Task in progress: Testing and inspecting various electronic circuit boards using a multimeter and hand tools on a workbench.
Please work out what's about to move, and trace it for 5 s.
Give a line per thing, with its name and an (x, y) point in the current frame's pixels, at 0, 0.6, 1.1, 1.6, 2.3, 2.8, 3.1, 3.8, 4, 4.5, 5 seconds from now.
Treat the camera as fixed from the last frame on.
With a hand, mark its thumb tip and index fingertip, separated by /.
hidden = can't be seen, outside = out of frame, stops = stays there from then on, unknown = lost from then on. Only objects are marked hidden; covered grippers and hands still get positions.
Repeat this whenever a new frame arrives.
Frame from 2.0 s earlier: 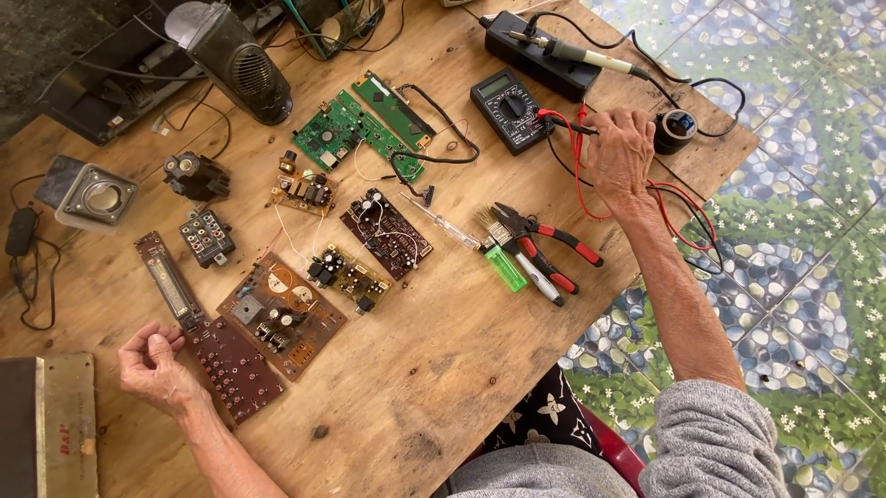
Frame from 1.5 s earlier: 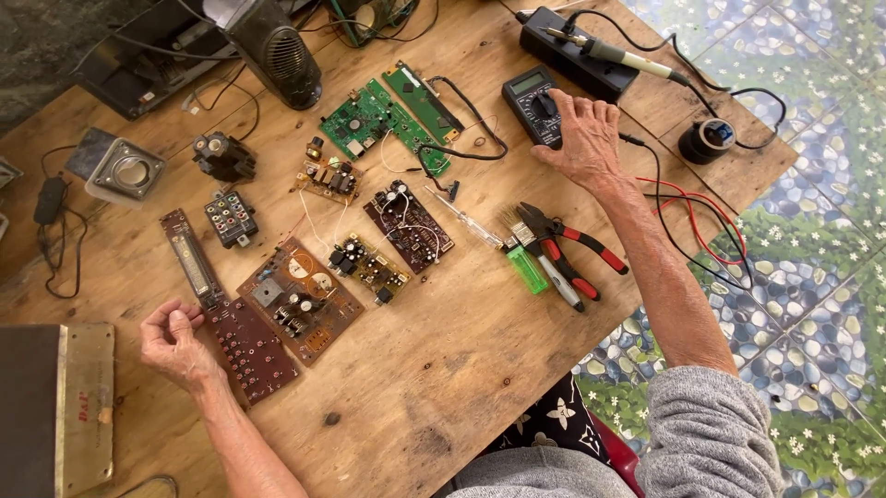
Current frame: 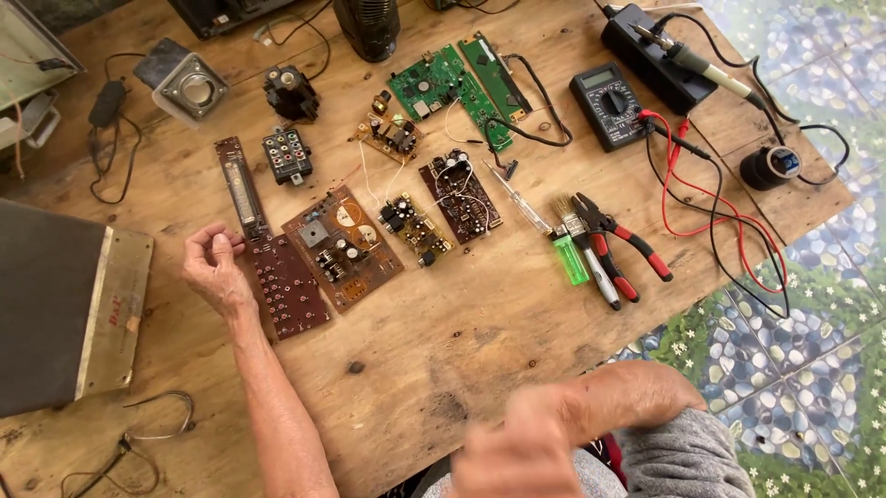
black RCA jack block: (287, 155) (287, 155) (287, 155) (287, 155) (287, 155) (287, 155) (287, 155) (287, 155) (287, 155) (304, 157) (308, 159)
right hand: (490, 427)/(481, 438) (519, 101)/(505, 88) (507, 107)/(511, 82) (327, 94)/(320, 64) (302, 88)/(275, 57) (402, 139)/(359, 92) (428, 165)/(357, 115) (373, 173)/(360, 115) (324, 170)/(301, 121) (317, 190)/(284, 139) (422, 96)/(417, 83)

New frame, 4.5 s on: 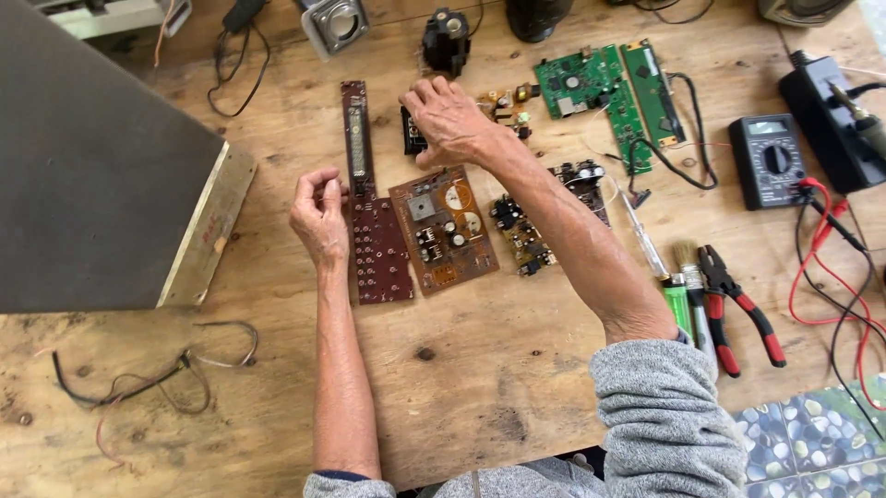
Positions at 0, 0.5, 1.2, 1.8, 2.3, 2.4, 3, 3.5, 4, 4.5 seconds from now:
long maroon display board: (368, 199) (368, 199) (368, 199) (368, 199) (368, 199) (364, 202) (354, 206) stops
left hand: (328, 184)/(331, 176) (328, 183)/(333, 177) (323, 187)/(331, 178) (329, 186)/(332, 180) (366, 193)/(347, 176) (363, 194)/(346, 177) (352, 201)/(335, 181) stops
right hand: (420, 165)/(404, 104) (566, 97)/(565, 83) (384, 137)/(377, 131) (464, 162)/(461, 159) (604, 203)/(604, 202) (610, 200)/(611, 199) (606, 220)/(606, 206) (575, 259)/(607, 201) (568, 255)/(579, 227) (527, 263)/(520, 232)

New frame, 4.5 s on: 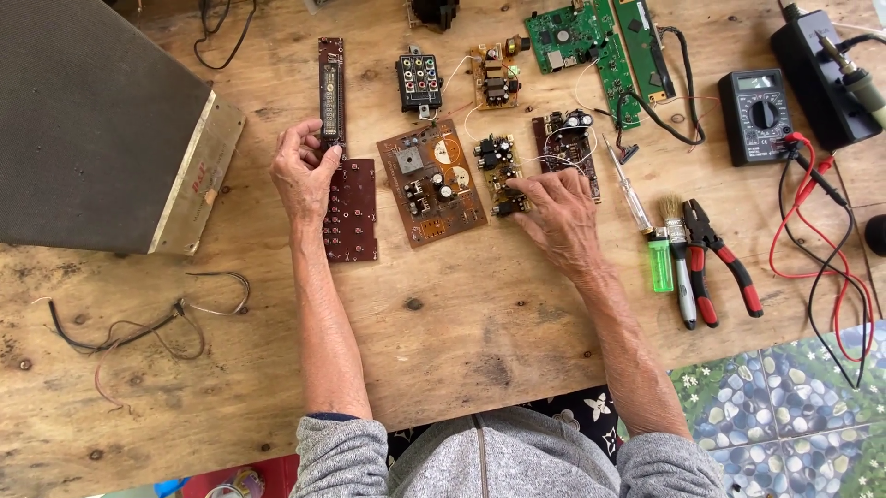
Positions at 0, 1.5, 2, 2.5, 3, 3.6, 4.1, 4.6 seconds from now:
right hand: (514, 214)/(507, 181) (564, 160)/(561, 152) (577, 155)/(572, 149) (597, 162)/(599, 160) (594, 176)/(600, 175) (615, 149)/(613, 150) (602, 156)/(593, 159) (595, 159)/(597, 148)

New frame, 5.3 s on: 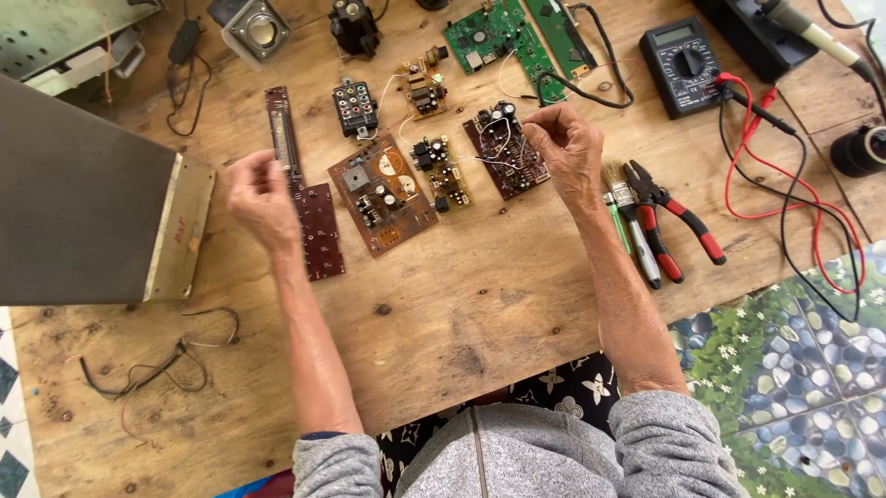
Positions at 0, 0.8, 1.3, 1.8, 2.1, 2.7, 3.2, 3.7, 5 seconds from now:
left hand: (298, 161)/(293, 152) (396, 203)/(372, 183) (385, 203)/(364, 181) (392, 193)/(365, 179) (425, 203)/(415, 189) (449, 213)/(446, 192) stops
right hand: (525, 123)/(530, 119) (522, 123)/(524, 120) (515, 129)/(520, 123) (535, 124)/(530, 140) (513, 138)/(522, 122) (503, 163)/(512, 123) (510, 157)/(531, 121) (565, 141)/(555, 128) (549, 138)/(546, 128)

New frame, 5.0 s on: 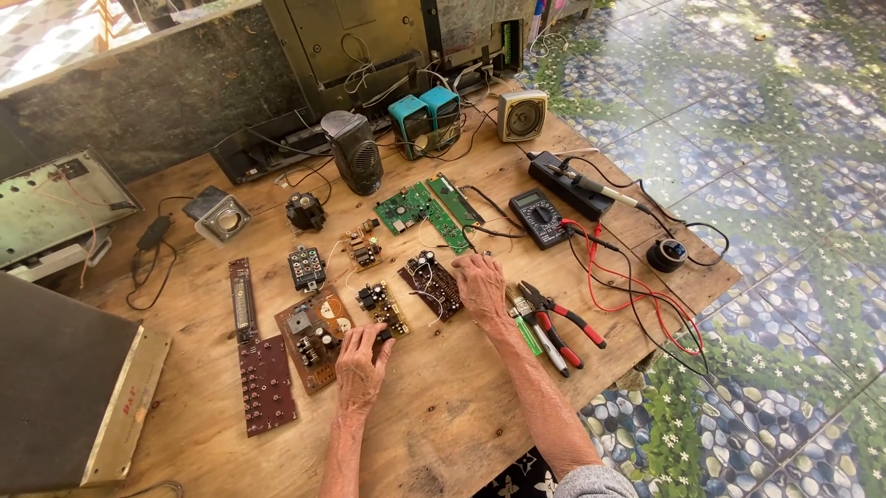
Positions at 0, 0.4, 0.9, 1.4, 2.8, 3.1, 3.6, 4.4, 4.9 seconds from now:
right hand: (461, 274)/(457, 268) (458, 272)/(456, 271) (452, 273)/(453, 268) (434, 291)/(438, 268) (434, 294)/(442, 267) (442, 280)/(442, 275) (436, 285)/(434, 273) (431, 289)/(430, 286) (427, 295)/(427, 288)

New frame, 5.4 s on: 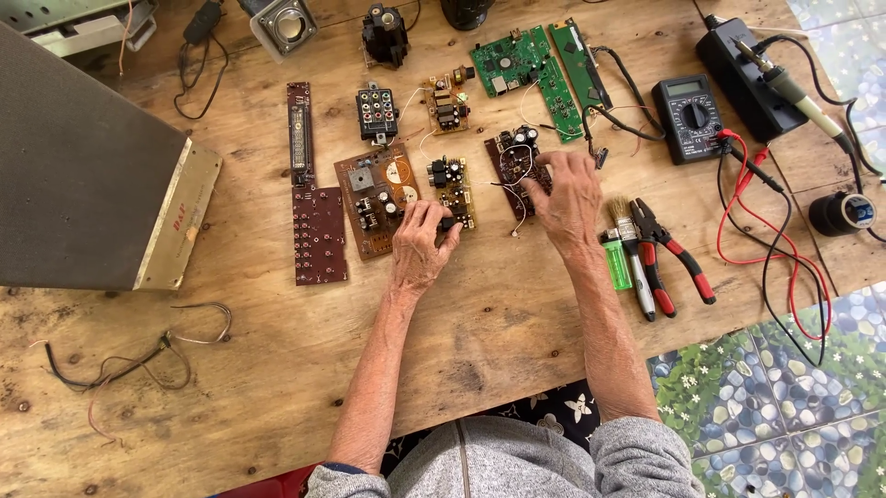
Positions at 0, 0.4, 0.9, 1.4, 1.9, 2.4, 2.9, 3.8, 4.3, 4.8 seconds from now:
dark brown board with white wires: (518, 172) (518, 172) (517, 175) (556, 137) (591, 126) (608, 120) (601, 123) (515, 171) stops
right hand: (525, 179)/(539, 161) (518, 186)/(541, 152) (523, 184)/(547, 156) (554, 159)/(590, 124) (576, 139)/(627, 113) (590, 134)/(646, 115) (576, 136)/(633, 116) (520, 179)/(540, 151) (499, 195)/(507, 180) (509, 186)/(517, 168)

